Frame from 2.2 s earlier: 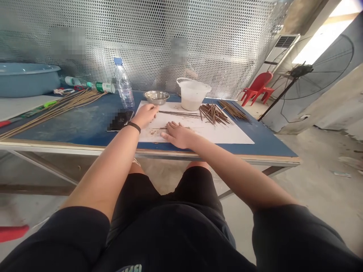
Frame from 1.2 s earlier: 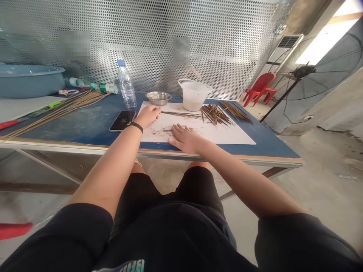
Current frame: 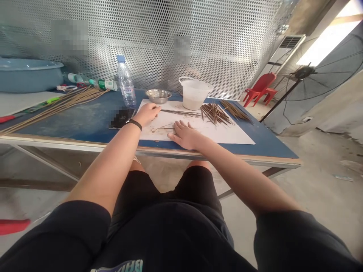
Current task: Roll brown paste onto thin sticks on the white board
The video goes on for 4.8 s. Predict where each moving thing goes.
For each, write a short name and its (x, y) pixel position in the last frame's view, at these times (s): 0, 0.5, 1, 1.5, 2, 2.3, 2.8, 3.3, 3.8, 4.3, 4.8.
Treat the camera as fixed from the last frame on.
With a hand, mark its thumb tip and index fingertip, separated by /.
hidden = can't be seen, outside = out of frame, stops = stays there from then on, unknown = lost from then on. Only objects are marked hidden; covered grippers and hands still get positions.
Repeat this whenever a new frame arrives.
thin stick coated with brown paste: (178, 128) (179, 132) (181, 127) (182, 128) (184, 131) (182, 129) (186, 133) (185, 128) (185, 128) (188, 133) (185, 127)
right hand: (165, 132)/(173, 124) (171, 144)/(176, 131) (170, 130)/(177, 122) (173, 133)/(179, 125) (179, 143)/(182, 129) (171, 133)/(176, 125) (180, 146)/(181, 132) (176, 131)/(179, 124) (176, 131)/(180, 123) (187, 147)/(186, 132) (172, 128)/(177, 120)

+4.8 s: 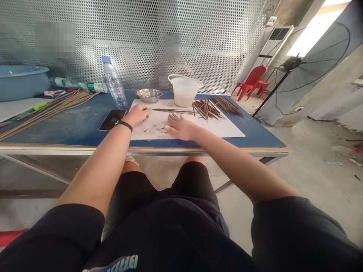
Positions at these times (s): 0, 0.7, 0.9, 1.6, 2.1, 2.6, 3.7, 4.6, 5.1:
right hand: (162, 127)/(169, 119) (161, 127)/(168, 120) (167, 137)/(171, 125) (168, 131)/(172, 123) (169, 128)/(174, 121) (178, 137)/(181, 126) (187, 123)/(185, 125) (161, 130)/(170, 121) (163, 142)/(171, 129)

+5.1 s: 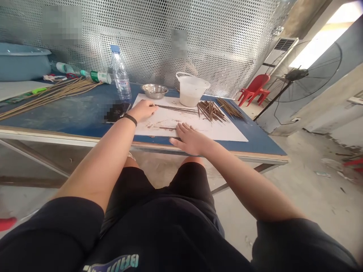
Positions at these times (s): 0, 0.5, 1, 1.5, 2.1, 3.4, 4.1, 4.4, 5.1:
right hand: (167, 139)/(175, 127) (168, 128)/(177, 120) (169, 125)/(178, 118) (172, 137)/(179, 127) (174, 141)/(180, 128) (174, 129)/(180, 122) (178, 129)/(182, 123) (179, 138)/(184, 128) (180, 140)/(185, 129)

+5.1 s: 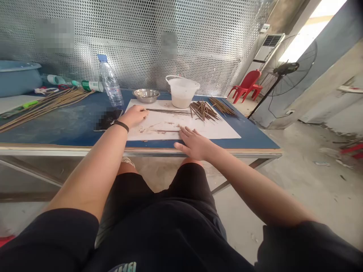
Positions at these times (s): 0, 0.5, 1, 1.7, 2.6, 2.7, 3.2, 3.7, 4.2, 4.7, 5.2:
thin stick coated with brown paste: (173, 131) (174, 130) (175, 126) (176, 126) (177, 126) (176, 128) (178, 127) (181, 132) (180, 130) (180, 126) (183, 130)
right hand: (173, 142)/(179, 131) (174, 140)/(178, 128) (172, 127)/(177, 121) (175, 129)/(179, 123) (172, 127)/(177, 122) (173, 130)/(178, 123) (174, 129)/(181, 122) (178, 140)/(185, 131) (180, 138)/(185, 127) (173, 128)/(180, 123) (177, 134)/(184, 127)

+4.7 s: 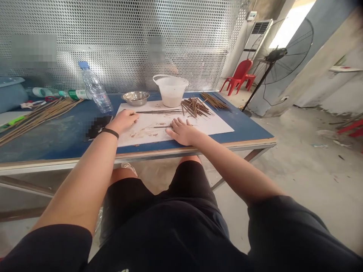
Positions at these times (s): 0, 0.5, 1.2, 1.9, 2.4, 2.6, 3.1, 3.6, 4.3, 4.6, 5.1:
thin stick coated with brown paste: (172, 126) (175, 130) (175, 128) (176, 129) (175, 131) (176, 129) (178, 131) (178, 131) (179, 132) (180, 128) (179, 132)
right hand: (164, 130)/(172, 123) (168, 135)/(176, 126) (170, 133)/(177, 125) (172, 133)/(181, 125) (172, 141)/(180, 129) (169, 131)/(177, 123) (172, 140)/(181, 129) (176, 139)/(184, 130) (180, 140)/(187, 130) (178, 130)/(184, 124) (182, 137)/(188, 128)

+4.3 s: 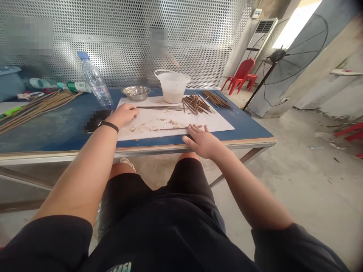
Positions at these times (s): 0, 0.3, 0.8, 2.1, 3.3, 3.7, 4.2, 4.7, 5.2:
thin stick coated with brown paste: (180, 128) (180, 124) (179, 128) (166, 128) (160, 128) (161, 132) (162, 127) (163, 129) (163, 131)
right hand: (181, 136)/(187, 126) (178, 126)/(185, 120) (182, 132)/(189, 124) (193, 125)/(190, 128) (149, 124)/(160, 117) (154, 135)/(162, 123) (153, 123)/(162, 115) (158, 126)/(165, 117) (163, 132)/(167, 121)

